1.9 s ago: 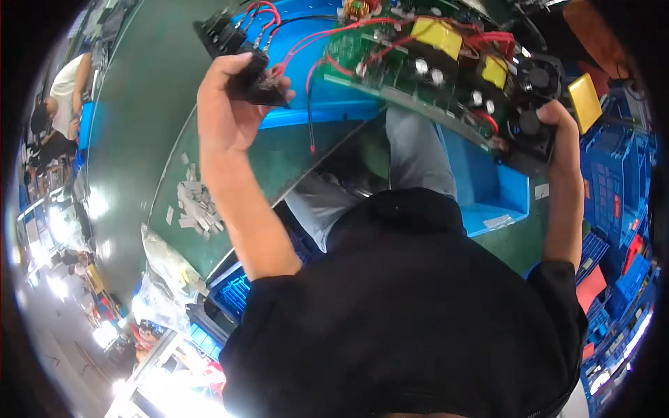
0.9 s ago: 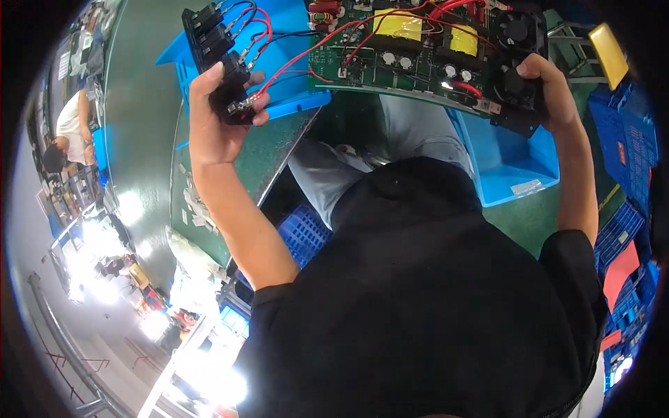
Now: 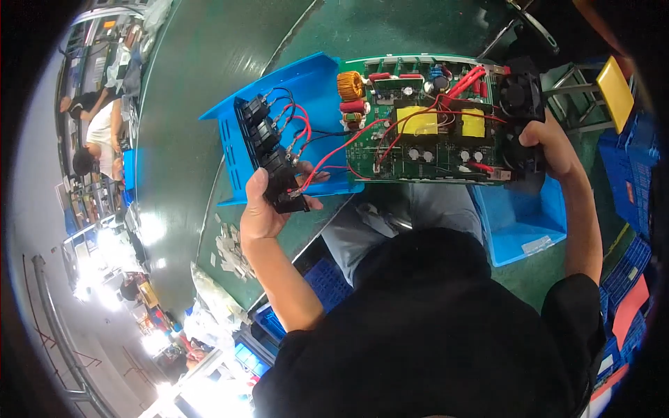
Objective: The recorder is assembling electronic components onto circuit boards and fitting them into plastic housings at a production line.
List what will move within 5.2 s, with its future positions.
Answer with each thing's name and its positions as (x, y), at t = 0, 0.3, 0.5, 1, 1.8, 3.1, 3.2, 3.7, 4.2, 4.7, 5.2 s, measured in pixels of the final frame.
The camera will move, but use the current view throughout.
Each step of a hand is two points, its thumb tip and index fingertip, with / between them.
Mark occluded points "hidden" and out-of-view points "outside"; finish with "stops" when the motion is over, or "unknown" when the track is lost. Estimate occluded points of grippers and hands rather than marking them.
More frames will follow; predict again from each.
green circuit board with black end panels: (423, 123) (420, 121) (418, 121) (415, 123) (375, 151) (289, 304) (279, 317) (198, 255) (229, 205) (162, 156) (72, 191)
blue housing shell: (287, 127) (287, 127) (287, 127) (287, 127) (287, 127) (287, 127) (287, 127) (300, 173) (287, 171) (207, 138) (92, 149)
left hand: (254, 168)/(299, 155) (254, 165)/(304, 156) (253, 167)/(302, 156) (254, 165)/(303, 154) (250, 159)/(292, 150) (220, 141)/(248, 147) (214, 147)/(246, 157) (230, 137)/(254, 133) (233, 272)/(261, 267) (269, 310)/(281, 306) (286, 296)/(297, 294)
right hand: (529, 133)/(511, 110) (533, 133)/(514, 108) (533, 134)/(514, 108) (529, 129)/(514, 110) (506, 120)/(504, 118) (444, 186)/(455, 177) (420, 187)/(434, 179) (376, 157)/(413, 162) (348, 165)/(344, 172) (287, 108)/(294, 116) (159, 104)/(165, 100)

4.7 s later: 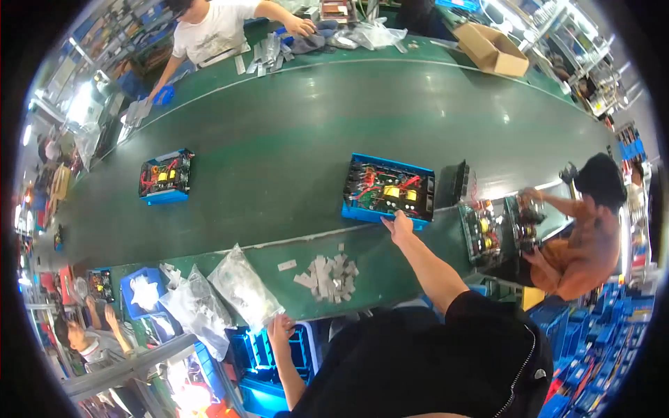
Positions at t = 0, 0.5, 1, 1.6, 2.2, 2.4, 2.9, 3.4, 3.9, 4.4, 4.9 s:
green circuit board with black end panels: (391, 190) (359, 124) (359, 124) (359, 124) (359, 124) (359, 124) (359, 124) (359, 124) hidden hidden hidden
blue housing shell: (388, 196) (221, 89) stops
green circuit board with black end panels: (483, 228) (483, 228) (483, 228) (465, 218) (446, 231) (439, 239) stops
long gray insulating strip: hidden hidden hidden hidden hidden hidden hidden hidden (305, 239) (288, 242) (408, 285)
left hand: (281, 313)/(289, 314) (309, 309)/(314, 311) (288, 300)/(293, 304) (317, 277)/(317, 275) (365, 285)/(361, 284) (361, 287)/(358, 287) (332, 288)/(320, 287) (314, 240)/(304, 243) (309, 242)/(301, 239) (286, 241)/(278, 237) (404, 279)/(404, 273)
right hand: (401, 209)/(398, 215) (347, 122)/(341, 117) (475, 256)/(472, 258) (466, 239)/(465, 246) (465, 254)/(464, 250) (465, 256)/(464, 253) (467, 253)/(471, 247) (370, 305)/(367, 298) (426, 294)/(426, 288) (435, 290)/(433, 284) (436, 294)/(434, 281)

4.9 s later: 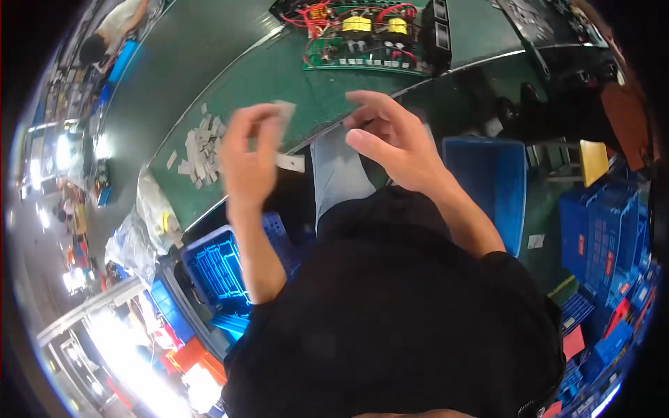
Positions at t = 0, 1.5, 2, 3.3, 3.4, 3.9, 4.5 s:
long gray insulating strip: (284, 131) (373, 71) (372, 70) (383, 71) stops
left hand: (267, 121)/(266, 110) (341, 70)/(337, 68) (338, 70)/(333, 69) (293, 101)/(278, 99) (238, 157)/(231, 159) (222, 174)/(212, 178) (209, 161)/(206, 165)
right hand: (361, 135)/(353, 110) (413, 82)/(419, 80) (410, 76)/(419, 78) (406, 97)/(449, 82) (361, 122)/(374, 100) (256, 177)/(247, 176) (290, 150)/(286, 144)

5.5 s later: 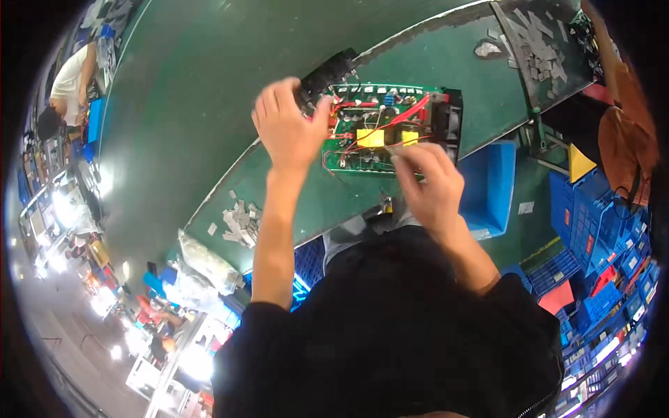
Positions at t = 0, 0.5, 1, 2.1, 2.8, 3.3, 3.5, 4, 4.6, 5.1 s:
small gray insulating cap: (391, 149) (369, 90) (342, 91) hidden (345, 90) stops
small gray insulating cap: hidden hidden hidden (268, 220) (339, 176) (364, 89) (360, 89) (364, 92) (357, 91) (357, 91)
small gray insulating cap: hidden hidden hidden hidden (245, 228) (273, 211) (282, 213) (265, 207) (323, 162) (367, 87)
left hand: (326, 101)/(304, 90) (295, 117)/(283, 114) (260, 154)/(268, 156) (285, 235)/(274, 230) (252, 229)/(253, 225) (278, 214)/(278, 209) (287, 214)/(287, 209) (271, 209)/(271, 204) (339, 174)/(327, 164) (295, 202)/(285, 197)
right hand: (400, 160)/(402, 152) (384, 98)/(384, 91) (363, 92)/(357, 89) (274, 222)/(269, 217) (348, 186)/(347, 171) (372, 91)/(374, 86) (366, 85)/(366, 83) (382, 96)/(370, 88) (341, 164)/(335, 156) (376, 81)/(377, 77)

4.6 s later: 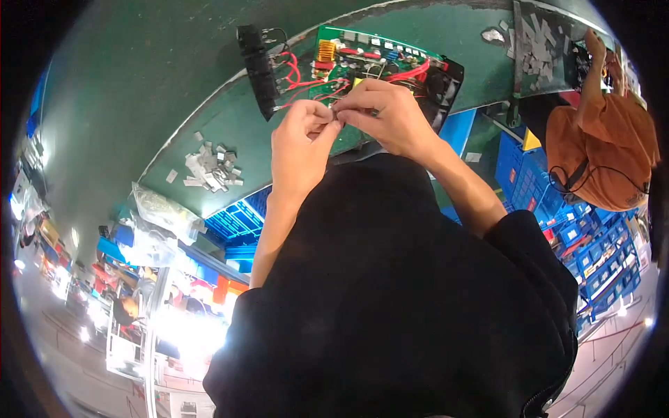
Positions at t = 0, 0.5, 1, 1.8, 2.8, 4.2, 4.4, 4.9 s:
small gray insulating cap: (334, 113) (379, 41) stops
small gray insulating cap: hidden hidden hidden hidden hidden (279, 111) (387, 67) (392, 45)
left hand: (341, 123)/(328, 111) (275, 143)/(261, 137) (250, 163)/(245, 160) (239, 186)/(237, 183) (227, 194)/(225, 191) (230, 176)/(227, 180) (227, 181)/(225, 185) (226, 184)/(224, 191)
right hand: (349, 115)/(341, 105) (384, 34)/(385, 30) (397, 46)/(387, 40) (402, 44)/(392, 33) (265, 134)/(255, 129) (290, 118)/(292, 107) (391, 72)/(397, 65) (401, 44)/(402, 40)

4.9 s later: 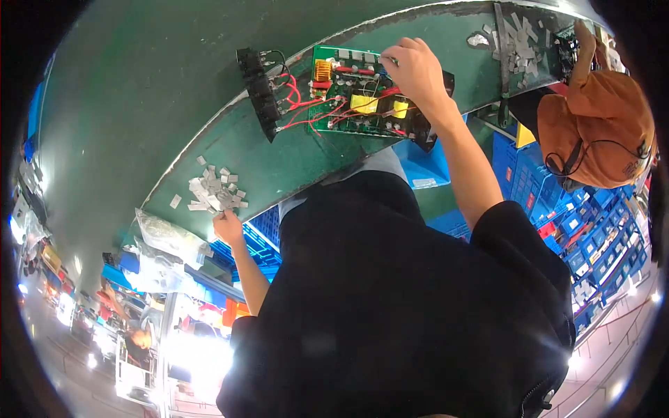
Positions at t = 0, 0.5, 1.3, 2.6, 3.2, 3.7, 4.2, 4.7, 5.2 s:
short gray insulating strip: hidden hidden (193, 214) (193, 214) (193, 215) (187, 226) (221, 257) (414, 141) (437, 73)
left hand: (229, 208)/(227, 214) (229, 210)/(227, 217) (227, 200)/(225, 202) (209, 190)/(204, 192) (202, 195)/(199, 194) (196, 205)/(196, 207) (225, 214)/(230, 205) (357, 136)/(359, 128) (383, 91)/(391, 83)
right hand: (390, 57)/(391, 54) (396, 66)/(386, 57) (232, 197)/(225, 196) (343, 199)/(342, 191) (351, 192)/(352, 183) (353, 184)/(354, 174) (269, 219)/(254, 181) (390, 135)/(389, 123) (423, 95)/(423, 86)

